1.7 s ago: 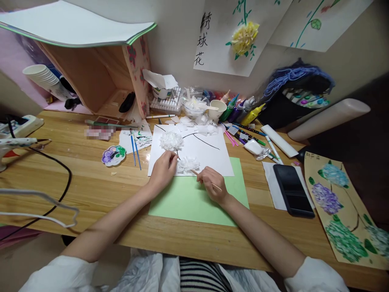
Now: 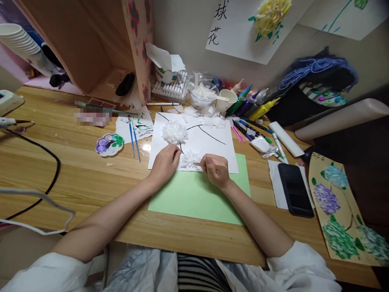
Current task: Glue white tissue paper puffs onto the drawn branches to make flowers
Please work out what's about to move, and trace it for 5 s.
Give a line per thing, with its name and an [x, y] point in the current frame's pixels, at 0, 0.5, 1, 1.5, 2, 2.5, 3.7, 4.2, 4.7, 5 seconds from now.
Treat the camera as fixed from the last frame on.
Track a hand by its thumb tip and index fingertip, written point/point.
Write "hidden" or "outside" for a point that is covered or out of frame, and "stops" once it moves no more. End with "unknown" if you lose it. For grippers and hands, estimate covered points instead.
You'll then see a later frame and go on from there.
flat wooden craft stick: [208, 165] [207, 159] [215, 167] [213, 173] [212, 167] [211, 167] [225, 160] [229, 152] [235, 150] [239, 150]
right hand: [208, 157]/[205, 174] [199, 148]/[200, 166] [214, 154]/[210, 173] [212, 164]/[210, 180] [212, 158]/[208, 174] [211, 159]/[206, 174] [228, 148]/[217, 166] [241, 143]/[226, 152] [245, 140]/[235, 146] [247, 140]/[238, 146]

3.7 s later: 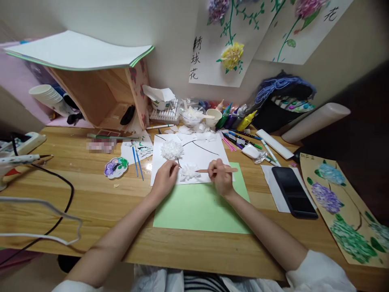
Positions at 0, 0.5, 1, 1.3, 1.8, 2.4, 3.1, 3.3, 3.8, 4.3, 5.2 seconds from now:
flat wooden craft stick: [216, 170] [221, 162] [227, 161] [230, 160] [230, 160] [206, 179] [210, 180] [206, 185] [202, 182] [197, 177] [195, 179]
white tissue paper piece: hidden hidden hidden hidden [198, 135] [187, 192] [184, 179] stops
right hand: [217, 159]/[211, 177] [230, 154]/[219, 163] [233, 150]/[226, 157] [235, 150]/[229, 157] [235, 150]/[228, 157] [202, 173]/[199, 185] [209, 172]/[202, 185] [203, 182]/[198, 192] [196, 179]/[196, 189] [193, 169]/[194, 184] [192, 171]/[194, 185]

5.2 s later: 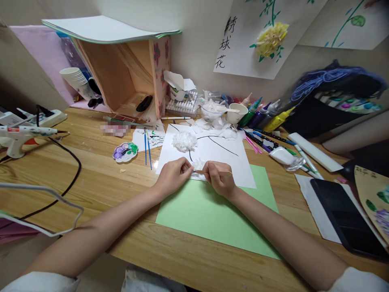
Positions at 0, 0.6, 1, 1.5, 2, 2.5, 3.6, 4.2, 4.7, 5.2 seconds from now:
flat wooden craft stick: [213, 173] [218, 171] [214, 172] [224, 163] [240, 158] [240, 156] [219, 181] [219, 178] [215, 182] [218, 179]
left hand: [192, 168]/[190, 171] [192, 169]/[190, 171] [192, 169]/[189, 172] [191, 165]/[188, 170] [199, 125]/[197, 123] [195, 129]/[196, 127] [192, 172]/[191, 173] [191, 171]/[192, 172] stops
right hand: [209, 163]/[209, 181] [215, 159]/[212, 179] [211, 162]/[209, 181] [224, 149]/[219, 171] [248, 143]/[239, 161] [249, 143]/[238, 160] [210, 174]/[208, 189] [216, 172]/[210, 185] [210, 177]/[209, 188] [213, 168]/[211, 185]

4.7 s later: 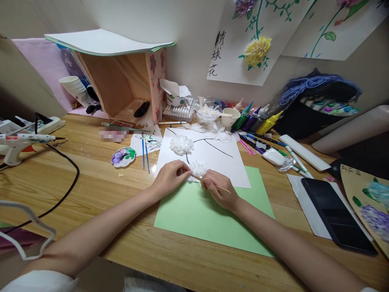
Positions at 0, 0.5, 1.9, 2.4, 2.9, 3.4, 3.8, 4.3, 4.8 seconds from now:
flat wooden craft stick: [211, 184] [214, 181] [210, 177] [207, 174] [206, 175] [238, 165] [236, 163] [237, 163] [240, 161]
white tissue paper piece: hidden hidden hidden hidden hidden hidden hidden [212, 126] [198, 154]
left hand: [191, 173]/[190, 174] [190, 172]/[189, 174] [190, 172]/[190, 174] [190, 172]/[190, 174] [190, 172]/[189, 174] [186, 152]/[186, 155] [202, 129]/[203, 125] [209, 124]/[208, 125] [205, 146]/[202, 148]
right hand: [206, 180]/[205, 190] [209, 171]/[207, 187] [206, 168]/[205, 184] [204, 162]/[203, 180] [200, 165]/[203, 182] [239, 152]/[232, 169] [241, 150]/[232, 165] [243, 149]/[234, 165] [243, 152]/[234, 160]

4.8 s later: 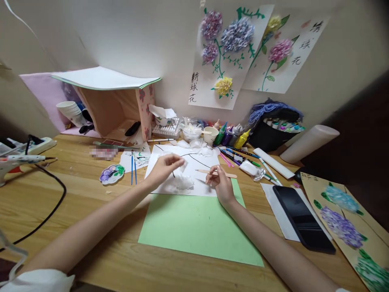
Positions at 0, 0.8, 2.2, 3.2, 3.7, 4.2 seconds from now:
flat wooden craft stick: [216, 174] [203, 186] [199, 193] [194, 188] [190, 180] [191, 185]
white tissue paper piece: [181, 169] [177, 200] [180, 193] [179, 190] stops
left hand: [185, 162]/[184, 164] [175, 195]/[178, 195] [176, 192]/[178, 193] [169, 178]/[165, 187] stops
right hand: [218, 166]/[212, 173] [204, 176]/[196, 190] [198, 186]/[190, 199] [189, 183]/[186, 193] [186, 172]/[184, 185] [187, 178]/[184, 190]

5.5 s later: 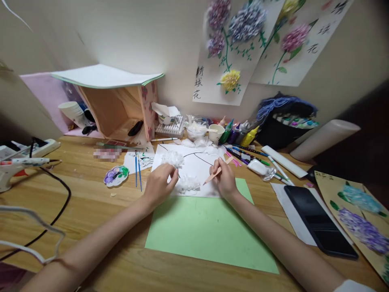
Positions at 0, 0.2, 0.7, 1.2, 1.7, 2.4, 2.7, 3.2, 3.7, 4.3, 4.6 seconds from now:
flat wooden craft stick: [218, 171] [214, 176] [216, 176] [215, 177] [217, 174] [202, 185] [203, 185] [202, 193] [202, 187] [195, 212] [196, 208]
white tissue paper piece: hidden hidden hidden [192, 139] [191, 141] [185, 214] [185, 194] [186, 194] [184, 190] hidden hidden
left hand: [177, 169]/[176, 175] [186, 145]/[185, 144] [193, 139]/[193, 140] [191, 137]/[191, 137] [190, 139]/[189, 140] [185, 207]/[187, 209] [182, 192]/[184, 193] [183, 189]/[183, 190] [172, 176]/[173, 181] stops
right hand: [218, 158]/[215, 172] [217, 160]/[215, 174] [219, 159]/[216, 175] [218, 160]/[215, 175] [220, 160]/[215, 174] [198, 183]/[192, 191] [199, 181]/[193, 189] [197, 192]/[192, 196] [196, 182]/[193, 192] [184, 209]/[182, 209] [185, 203]/[184, 205]

